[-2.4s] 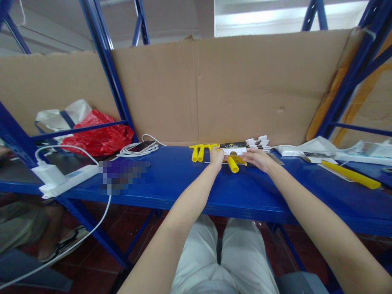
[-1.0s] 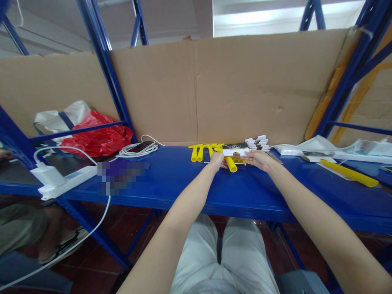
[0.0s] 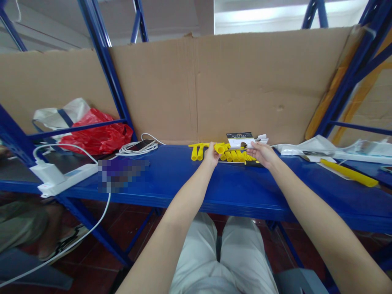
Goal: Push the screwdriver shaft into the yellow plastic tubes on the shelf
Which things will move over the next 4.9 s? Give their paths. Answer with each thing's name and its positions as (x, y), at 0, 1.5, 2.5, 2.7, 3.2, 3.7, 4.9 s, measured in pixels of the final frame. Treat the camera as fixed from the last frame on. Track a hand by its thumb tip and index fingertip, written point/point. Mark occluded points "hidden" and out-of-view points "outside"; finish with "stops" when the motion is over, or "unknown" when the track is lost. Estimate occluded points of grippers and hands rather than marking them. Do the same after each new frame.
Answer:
yellow scraper with blade: (220, 149) (241, 156) (245, 169) (247, 168) stops
black and white cardboard sleeve: (240, 140) (232, 145) (235, 144) (236, 143) (245, 138) (242, 142) (235, 144)
left hand: (215, 141)/(217, 142) (229, 143)/(228, 141) (226, 142)/(232, 141) (222, 140)/(229, 141) (234, 145)/(233, 147) (238, 146)/(240, 143) (235, 151)/(234, 143)
right hand: (248, 142)/(250, 143) (238, 147)/(243, 148) (238, 145)/(246, 148) (240, 143)/(249, 146) (249, 141)/(257, 143) (247, 144)/(254, 143) (235, 155)/(241, 146)

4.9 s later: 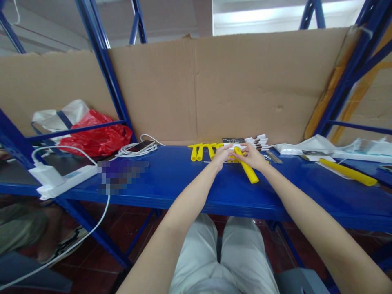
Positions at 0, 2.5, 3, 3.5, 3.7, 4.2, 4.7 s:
yellow scraper with blade: (246, 166) (326, 161) (332, 164) stops
black and white cardboard sleeve: (234, 145) (314, 153) stops
yellow T-shaped scraper handle: (211, 150) (211, 150) (211, 150) (211, 150) (211, 150) (213, 149) (224, 142)
left hand: (235, 151)/(233, 143) (239, 161)/(248, 153) (240, 163)/(247, 160) (223, 158)/(224, 153) (219, 160)/(217, 156) (215, 156)/(219, 153) (225, 147)/(225, 145)
right hand: (235, 155)/(240, 146) (324, 164)/(329, 165) (324, 154)/(326, 153) unknown

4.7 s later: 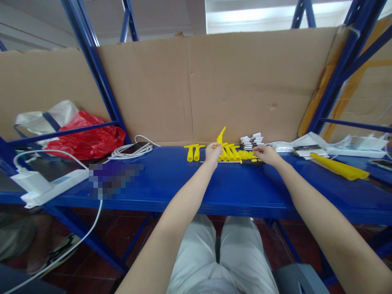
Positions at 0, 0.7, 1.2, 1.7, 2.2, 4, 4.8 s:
yellow T-shaped scraper handle: (219, 141) (247, 148) (246, 150) (237, 151) (231, 153) (227, 154) (230, 155)
left hand: (221, 147)/(221, 144) (241, 158)/(239, 154) (239, 162)/(243, 149) (233, 158)/(237, 148) (226, 156)/(230, 149) (226, 157)/(228, 151) (228, 159)/(231, 152)
right hand: (253, 152)/(249, 151) (262, 132)/(261, 136) (258, 137)/(257, 137) (245, 143)/(242, 141) (247, 144)/(241, 145) unknown

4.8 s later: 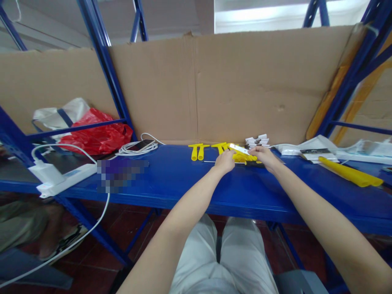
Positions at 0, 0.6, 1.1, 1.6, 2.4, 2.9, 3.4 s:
yellow T-shaped scraper handle: (235, 156) (236, 157) (232, 158) (232, 158) (230, 159) stops
silver metal blade: (239, 149) (241, 148) (240, 148) (244, 149) (244, 150) (245, 153) (253, 158)
left hand: (232, 159)/(236, 153) (231, 159)/(237, 153) (231, 160)/(238, 153) (231, 160)/(239, 154) (231, 160)/(240, 150) (233, 161)/(243, 151) (240, 161)/(251, 155)

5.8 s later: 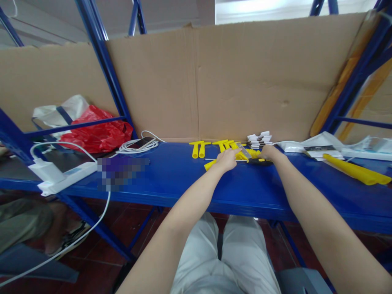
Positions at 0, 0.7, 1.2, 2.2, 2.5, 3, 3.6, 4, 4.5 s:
small yellow clamp plate: hidden hidden hidden (256, 143) (253, 140) (246, 148) (244, 150) stops
left hand: (233, 158)/(241, 149) (233, 158)/(241, 149) (234, 158)/(242, 148) (234, 158)/(243, 150) (233, 158)/(242, 149) (234, 158)/(236, 142) stops
right hand: (257, 156)/(259, 153) (259, 156)/(260, 155) (267, 149)/(266, 150) (255, 142)/(257, 139) (252, 140)/(254, 138) (240, 145)/(249, 147) (239, 147)/(247, 150) stops

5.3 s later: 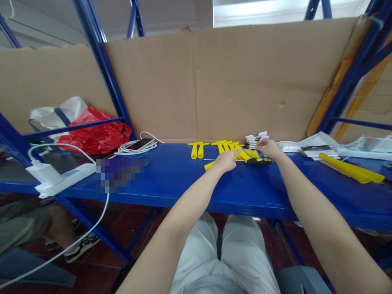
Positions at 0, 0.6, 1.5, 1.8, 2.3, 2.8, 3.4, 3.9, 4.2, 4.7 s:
left hand: (234, 160)/(240, 150) (235, 161)/(241, 152) (235, 160)/(242, 152) (236, 161)/(243, 155) (237, 161)/(245, 156) (236, 160)/(245, 156) (232, 156)/(237, 147) (229, 156)/(233, 146) stops
right hand: (254, 148)/(256, 147) (266, 156)/(266, 158) (267, 157)/(268, 159) (259, 147)/(259, 149) (243, 150)/(244, 151) (242, 149)/(244, 148) (236, 151)/(240, 153) (233, 150)/(237, 153) (249, 144)/(252, 148) (272, 156)/(270, 156)

